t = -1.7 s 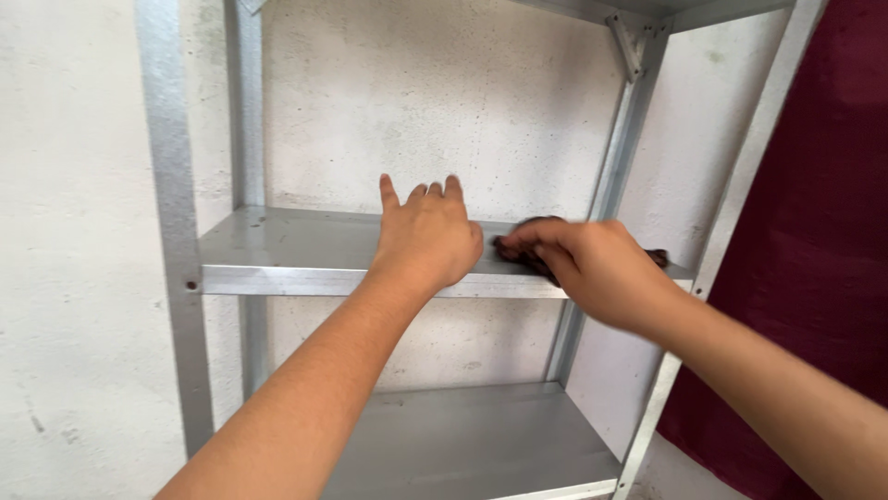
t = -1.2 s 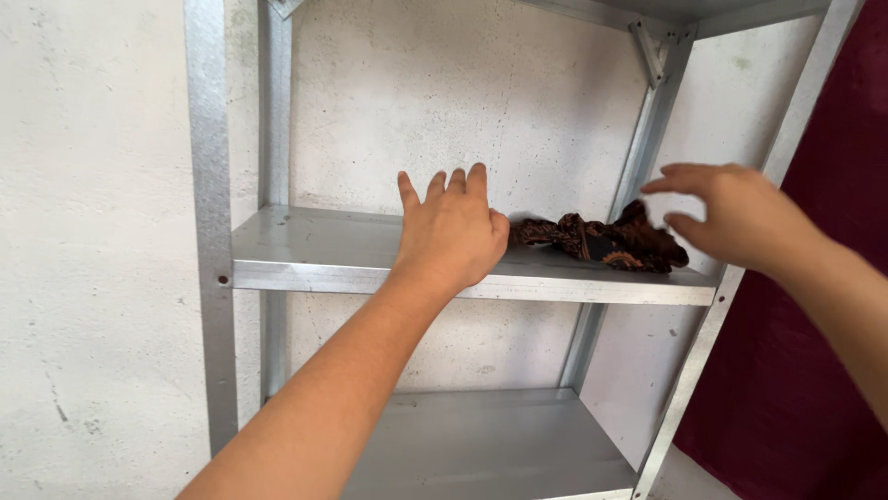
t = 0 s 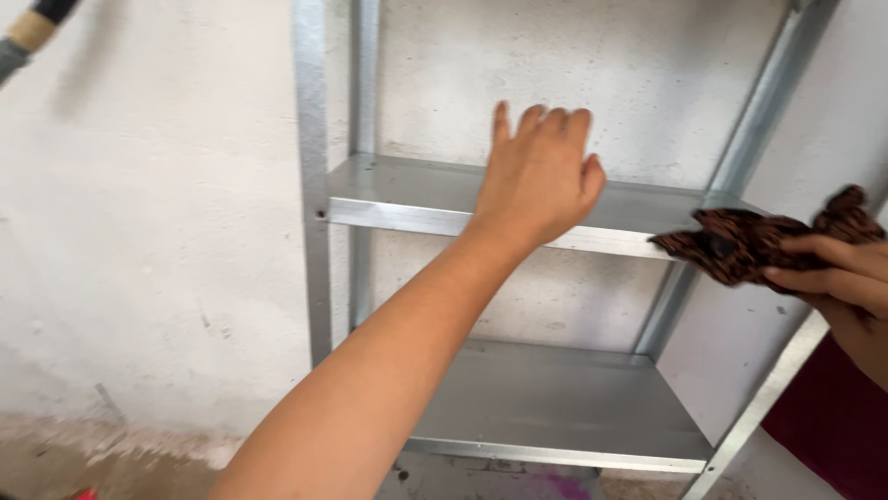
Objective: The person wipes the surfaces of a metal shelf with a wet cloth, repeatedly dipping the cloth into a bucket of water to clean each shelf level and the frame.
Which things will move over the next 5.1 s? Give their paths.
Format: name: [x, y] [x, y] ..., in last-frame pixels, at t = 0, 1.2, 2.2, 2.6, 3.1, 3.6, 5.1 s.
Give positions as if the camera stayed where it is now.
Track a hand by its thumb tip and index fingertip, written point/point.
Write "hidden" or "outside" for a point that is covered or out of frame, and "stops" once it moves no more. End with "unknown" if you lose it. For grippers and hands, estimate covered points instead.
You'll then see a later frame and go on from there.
dark brown patterned cloth: [763, 246] [648, 470] [680, 454] outside outside outside outside
left hand: [587, 160]/[578, 129] [665, 449]/[650, 410] [679, 442]/[676, 395] [660, 452]/[646, 398] [682, 495]/[658, 442] outside outside
right hand: [788, 287]/[774, 270] outside/[694, 469] unknown

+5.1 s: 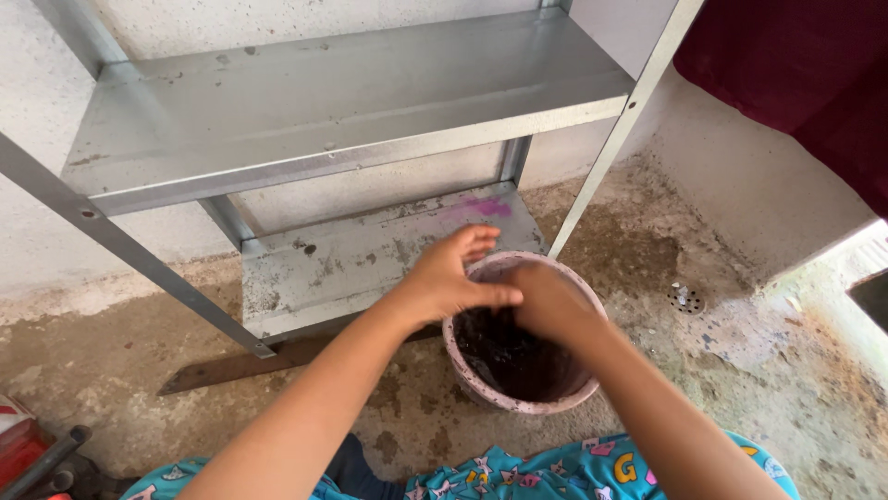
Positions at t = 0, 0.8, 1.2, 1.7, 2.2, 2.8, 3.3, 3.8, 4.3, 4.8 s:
dark brown patterned cloth: [502, 319] [554, 324] [531, 300] [542, 293] [531, 307] [520, 299] [512, 293] [513, 295] stops
left hand: [516, 300]/[498, 233] [538, 318]/[555, 313] [554, 304]/[530, 283] [579, 294]/[558, 278] [570, 277]/[584, 264] [550, 280]/[552, 251] [548, 282]/[541, 243] [502, 296]/[504, 284] [508, 316]/[511, 308] [525, 334]/[517, 313]
right hand: [522, 308]/[500, 309] [553, 282]/[534, 287] [561, 286]/[540, 293] [556, 276]/[526, 275] [560, 301]/[531, 271] [494, 341]/[506, 295] [501, 330]/[503, 297] [519, 304]/[513, 272] [521, 289]/[518, 279] [524, 293]/[523, 271]

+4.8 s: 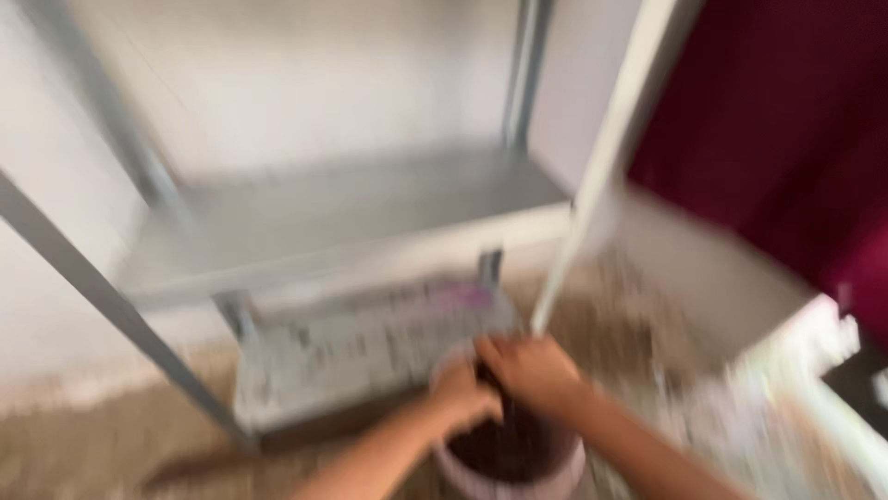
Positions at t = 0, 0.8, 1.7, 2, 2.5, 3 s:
dark brown patterned cloth: [488, 378] [450, 167] outside outside hidden outside
left hand: [498, 411]/[492, 390] [391, 196]/[371, 156] unknown
right hand: [496, 372]/[494, 351] [473, 188]/[492, 70] outside unknown

